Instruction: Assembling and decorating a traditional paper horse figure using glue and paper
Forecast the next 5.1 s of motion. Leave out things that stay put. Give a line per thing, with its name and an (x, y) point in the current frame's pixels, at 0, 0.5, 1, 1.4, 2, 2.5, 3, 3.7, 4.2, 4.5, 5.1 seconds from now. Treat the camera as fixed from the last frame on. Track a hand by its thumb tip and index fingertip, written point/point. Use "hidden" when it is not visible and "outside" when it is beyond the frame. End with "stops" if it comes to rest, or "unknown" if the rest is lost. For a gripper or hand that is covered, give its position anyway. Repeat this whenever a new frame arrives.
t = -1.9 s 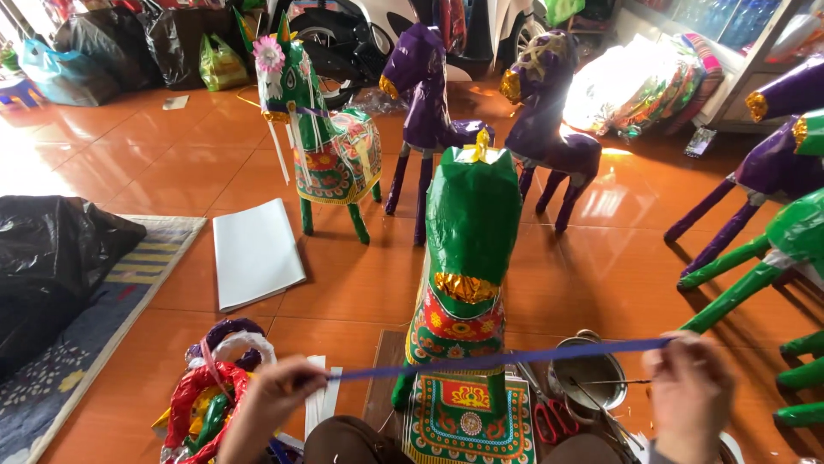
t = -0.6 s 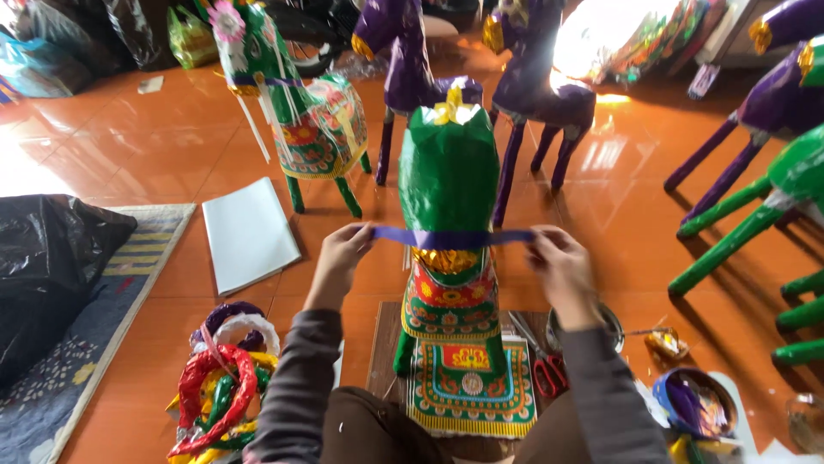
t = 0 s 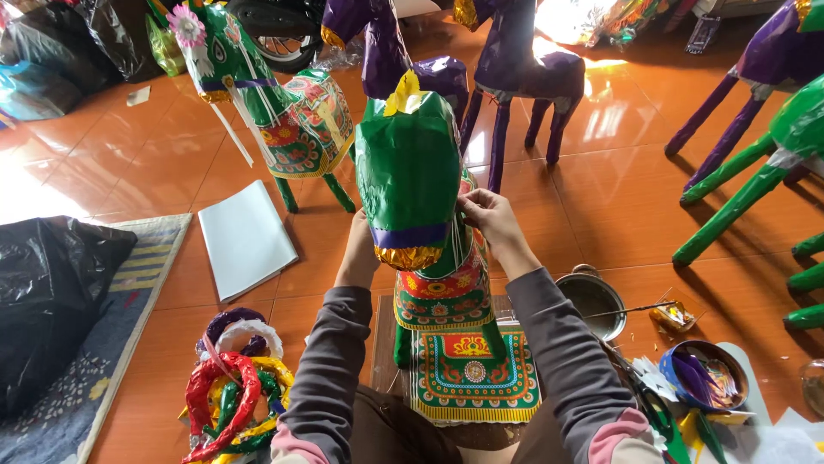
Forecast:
green paper horse with patterned saddle: (431, 238) (431, 238) (431, 238) (431, 238) (431, 238) (420, 237) (420, 238) (420, 241) (442, 252) (454, 245) (442, 246)
long purple paper strip: (409, 237) (419, 240) (457, 236) (454, 234) (422, 232) (408, 237) (405, 234) (384, 223) stops
left hand: (397, 200)/(396, 199) (404, 196)/(402, 194) (408, 193)/(405, 194) (397, 201)/(395, 203) (356, 217)/(370, 200) (390, 232)/(411, 225) (389, 222)/(412, 223) (366, 206)/(399, 219) (387, 322)/(383, 313) (405, 362)/(389, 336) (397, 365)/(378, 338)
right hand: (455, 198)/(458, 200) (455, 202)/(458, 199) (451, 233)/(446, 231) (455, 237)/(451, 229) (455, 209)/(443, 194) (447, 215)/(444, 196) (456, 219)/(448, 195) (454, 202)/(445, 177) (490, 316)/(495, 301) (467, 344)/(479, 314) (477, 362)/(492, 342)

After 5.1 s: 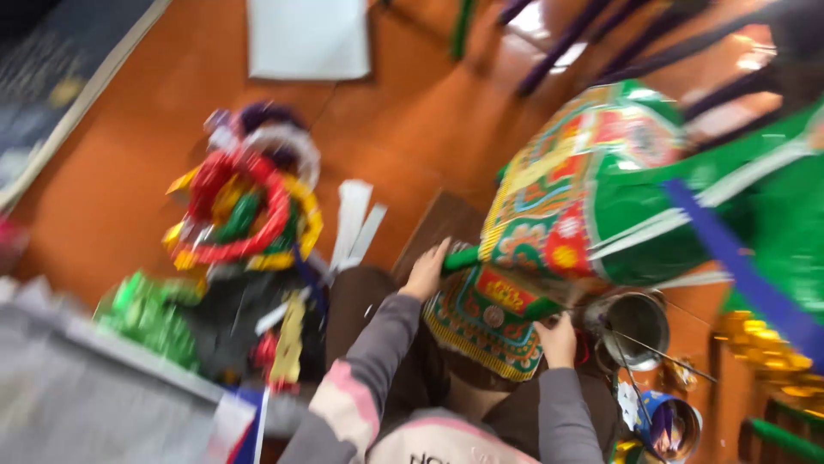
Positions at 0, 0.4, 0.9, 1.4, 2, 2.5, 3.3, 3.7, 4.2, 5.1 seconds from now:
white fringed paper tassel: hidden hidden hidden hidden hidden hidden hidden (349, 193) (348, 190) (488, 296)
left hand: (451, 277)/(448, 241) (366, 244)/(364, 244) (359, 197)/(355, 193) (355, 188)/(355, 186) (352, 187)/(351, 184) (350, 189)/(343, 185) (347, 191)/(345, 185) (354, 192)/(344, 185) (354, 193)/(341, 182) (503, 309)/(492, 285)
right hand: (532, 324)/(553, 313) (497, 342)/(500, 352) (461, 347)/(465, 352) (460, 344)/(465, 351) (461, 348)/(464, 354) (461, 348)/(462, 353) (462, 351)/(463, 355) (460, 349)/(463, 354) (459, 347)/(461, 352) (517, 329)/(520, 312)

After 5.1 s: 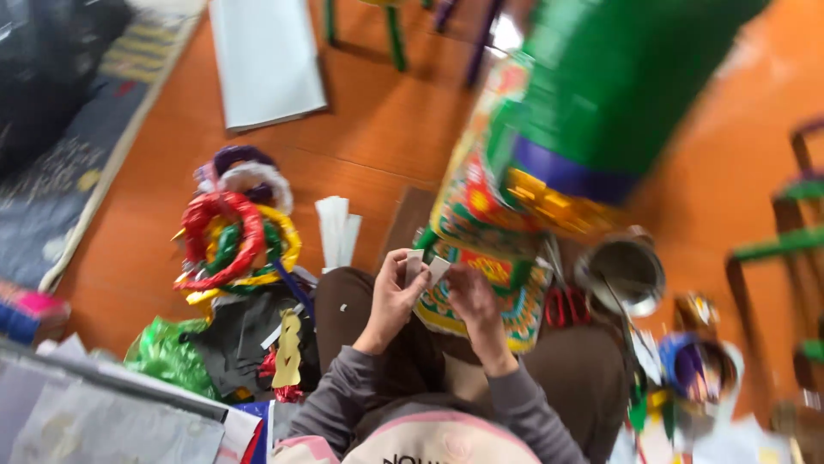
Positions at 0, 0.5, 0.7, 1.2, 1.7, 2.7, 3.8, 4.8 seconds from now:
white fringed paper tassel: (413, 264) (444, 332) (463, 321) (472, 312) (498, 304) (467, 324) (526, 243) (533, 263)
white fringed paper tassel: (438, 269) (583, 318) (592, 308) (574, 288) (583, 296) (524, 310) (605, 250) (585, 249)
left hand: (430, 273)/(416, 253) (475, 292)/(472, 302) (484, 294)/(486, 285) (497, 295)/(502, 291) (526, 298)/(527, 294) (503, 311)/(514, 288) (533, 204)/(547, 139) (510, 205)/(564, 137)
right hand: (446, 289)/(450, 273) (622, 286)/(626, 282) (621, 268)/(621, 264) (603, 271)/(597, 267) (595, 282)/(593, 270) (540, 309)/(523, 302) (701, 208)/(732, 188) (693, 194)/(704, 181)

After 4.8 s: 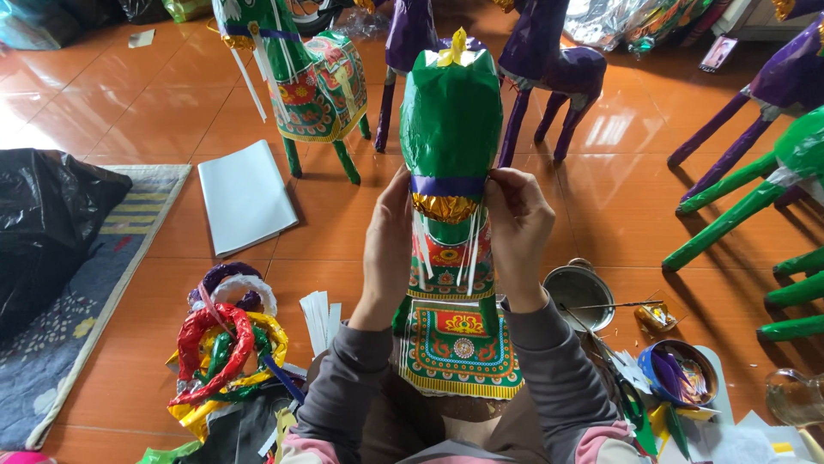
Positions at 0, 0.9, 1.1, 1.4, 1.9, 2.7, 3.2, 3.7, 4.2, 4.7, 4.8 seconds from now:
white fringed paper tassel: (472, 245) (466, 251) (463, 253) (464, 249) (402, 280) stops
purple pointed paper pieces: (668, 372) (668, 372) (668, 372) (668, 372) (668, 372) (668, 372) (668, 372) (669, 362) (678, 372) (705, 367) (715, 372)
left hand: (383, 203)/(408, 166) (396, 220)/(403, 177) (400, 221)/(402, 176) (402, 216)/(405, 175) (374, 209)/(392, 183) (454, 358)/(461, 364) (505, 371)/(508, 375) stops
right hand: (489, 180)/(492, 172) (499, 206)/(487, 181) (499, 207)/(487, 181) (499, 206)/(486, 181) (502, 202)/(492, 184) (677, 446)/(675, 442) (672, 415)/(664, 396) (670, 376)/(687, 358) (691, 381)/(689, 379) (694, 373)/(696, 372) (700, 371)/(712, 375)

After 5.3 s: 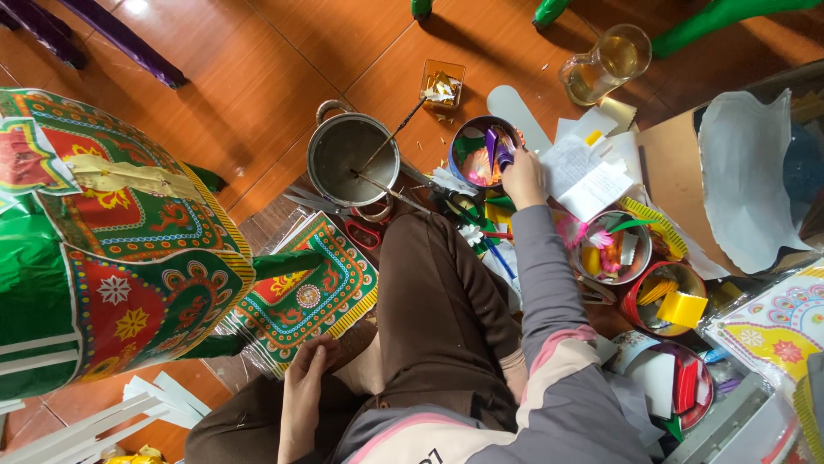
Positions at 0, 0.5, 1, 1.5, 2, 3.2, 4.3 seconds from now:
purple pointed paper pieces: (500, 151) (482, 145) (600, 222) (665, 315) (656, 318) stops
green glitter foil piece: hidden hidden hidden hidden (472, 148) (475, 160) (508, 143)
left hand: (321, 347)/(331, 340) (328, 348)/(337, 343) (328, 350)/(336, 341) (325, 364)/(335, 357) (318, 367)/(329, 358) (321, 358)/(332, 351) (319, 358)/(331, 351)
right hand: (514, 163)/(512, 155) (485, 156)/(489, 136) (590, 229)/(612, 213) (656, 321)/(678, 317) (490, 188)/(484, 191) (480, 171)/(473, 168) (527, 150)/(531, 142)

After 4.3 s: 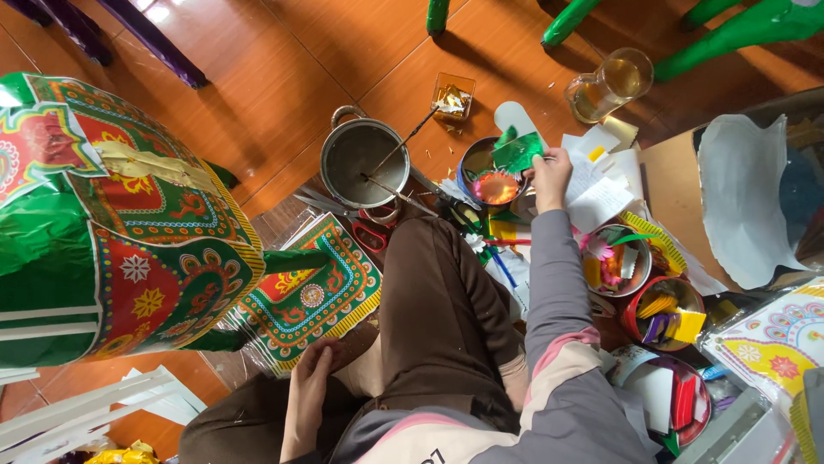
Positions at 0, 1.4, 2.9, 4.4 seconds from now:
green glitter foil piece: (518, 152) (566, 164) stops
small white paper cutout: hidden hidden (350, 307) (333, 180)
left hand: (329, 348)/(340, 342) (330, 347)/(341, 341) (334, 347)/(330, 327) (278, 365)/(278, 366)
right hand: (536, 159)/(540, 152) (513, 157)/(509, 160) (350, 302)/(359, 302) (335, 183)/(332, 185)

